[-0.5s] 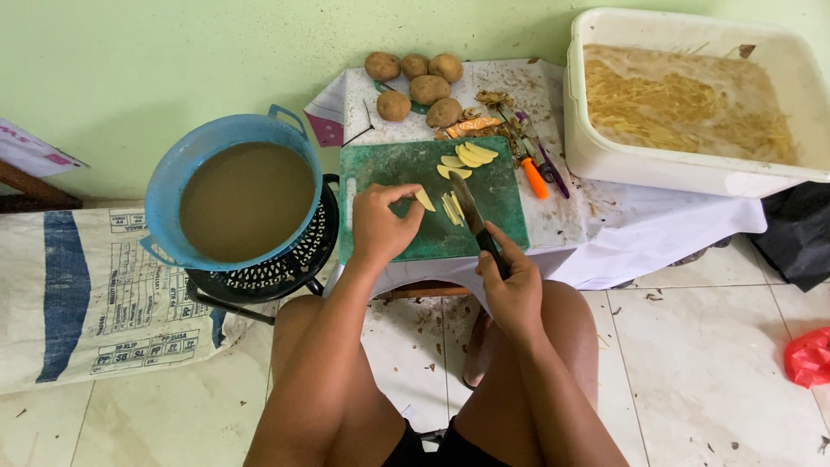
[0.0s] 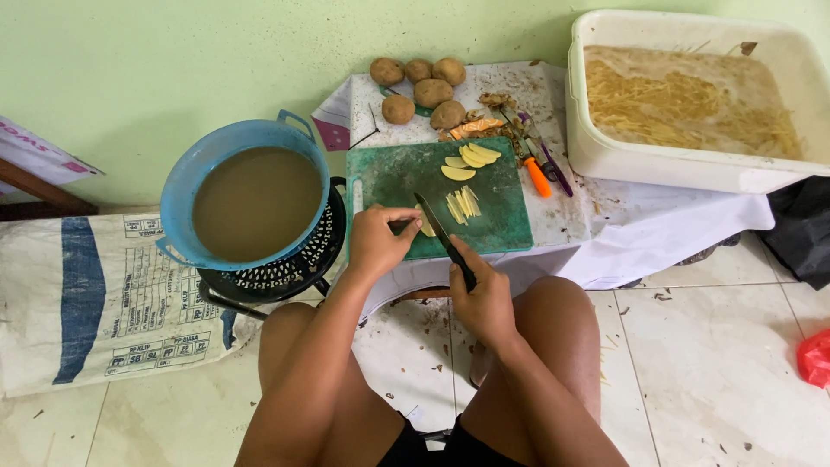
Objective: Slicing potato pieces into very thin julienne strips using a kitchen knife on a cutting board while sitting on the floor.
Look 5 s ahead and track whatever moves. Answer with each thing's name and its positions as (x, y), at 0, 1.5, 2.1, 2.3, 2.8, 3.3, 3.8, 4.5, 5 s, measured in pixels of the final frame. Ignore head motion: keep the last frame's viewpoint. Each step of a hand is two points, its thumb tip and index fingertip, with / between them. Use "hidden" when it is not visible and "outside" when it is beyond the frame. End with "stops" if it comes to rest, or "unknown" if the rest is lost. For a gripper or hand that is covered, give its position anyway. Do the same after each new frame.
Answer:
black-handled kitchen knife: (445, 240) (434, 240) stops
right hand: (461, 267)/(453, 237) (449, 277)/(437, 243) (442, 264)/(432, 232) (449, 278)/(441, 244) (446, 273)/(436, 240) stops

